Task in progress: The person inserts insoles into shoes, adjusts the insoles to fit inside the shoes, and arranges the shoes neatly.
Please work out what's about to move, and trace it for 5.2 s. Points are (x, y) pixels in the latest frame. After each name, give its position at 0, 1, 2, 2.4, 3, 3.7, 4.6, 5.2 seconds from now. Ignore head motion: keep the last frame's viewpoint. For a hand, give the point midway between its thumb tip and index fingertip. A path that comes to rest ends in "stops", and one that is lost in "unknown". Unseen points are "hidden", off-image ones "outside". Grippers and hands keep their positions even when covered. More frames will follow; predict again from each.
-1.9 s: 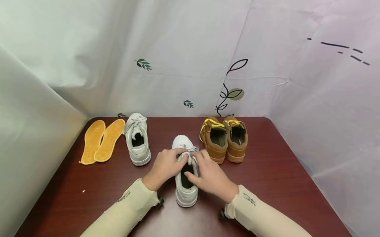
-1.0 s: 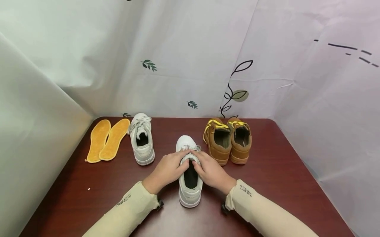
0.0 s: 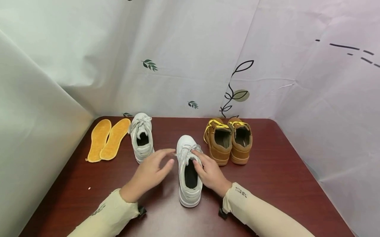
orange insole: (115, 139) (117, 139) (115, 154) (116, 154) (115, 154) (116, 158) (124, 171) (159, 197)
left hand: (170, 157) (117, 154) (113, 145) (116, 148) (113, 153) (112, 158) (125, 164) (165, 185)

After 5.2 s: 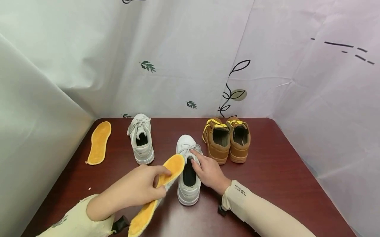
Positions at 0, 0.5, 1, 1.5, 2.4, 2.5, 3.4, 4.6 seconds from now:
orange insole: (157, 194) (168, 197) (171, 198) (179, 194) (191, 185) (192, 185) (190, 188) (189, 187)
left hand: (163, 183) (175, 189) (180, 188) (176, 189) (186, 177) (187, 177) (186, 179) (191, 190)

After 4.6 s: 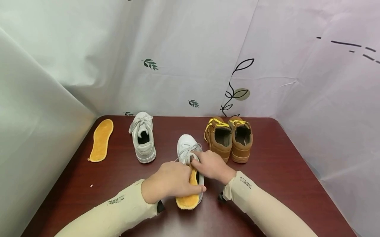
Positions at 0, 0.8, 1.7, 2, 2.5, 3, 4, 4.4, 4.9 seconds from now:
orange insole: (190, 187) (191, 183) (194, 179) (194, 178) (195, 174) (194, 174) (193, 175) stops
left hand: (192, 190) (186, 182) (192, 185) (191, 188) (189, 182) (190, 177) (196, 196) (196, 195) (187, 178)

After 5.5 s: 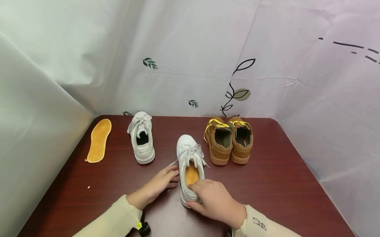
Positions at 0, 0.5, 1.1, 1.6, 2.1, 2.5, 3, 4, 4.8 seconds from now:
white sneaker: (191, 170) (190, 168) (179, 143) (170, 130) (168, 128) (167, 129) (166, 133) stops
orange insole: (192, 175) (192, 179) (183, 159) (173, 145) (171, 140) (170, 137) (168, 137) (165, 136) (165, 136)
left hand: (175, 172) (176, 168) (162, 142) (157, 128) (156, 125) (159, 130) (167, 145) (124, 136) (120, 138)
right hand: (184, 199) (184, 208) (174, 181) (165, 165) (162, 158) (164, 155) (161, 152) (143, 145) (134, 155)

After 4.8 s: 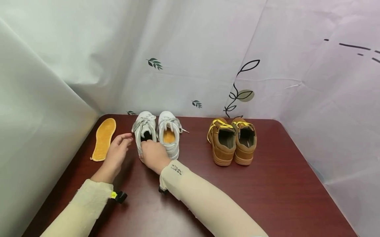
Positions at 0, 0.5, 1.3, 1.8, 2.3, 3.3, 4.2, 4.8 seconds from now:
white sneaker: (145, 135) (142, 133) (139, 131) (148, 132) (175, 142) (197, 160) (195, 163) (194, 165)
left hand: (125, 137) (122, 136) (124, 136) (128, 138) (154, 147) (184, 163) stops
right hand: (138, 154) (138, 159) (144, 166) (153, 172) (180, 186) (196, 196) (191, 187) (191, 154)

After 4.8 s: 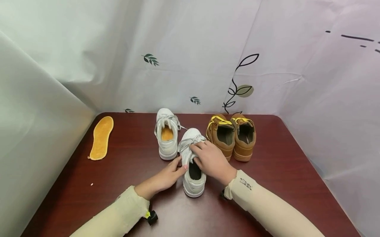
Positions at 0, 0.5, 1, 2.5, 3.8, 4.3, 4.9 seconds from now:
orange insole: (101, 138) (101, 138) (101, 138) (101, 138) (108, 149) (118, 164) (119, 165)
left hand: (182, 162) (183, 163) (182, 163) (117, 131) (107, 159) (116, 162) (119, 160)

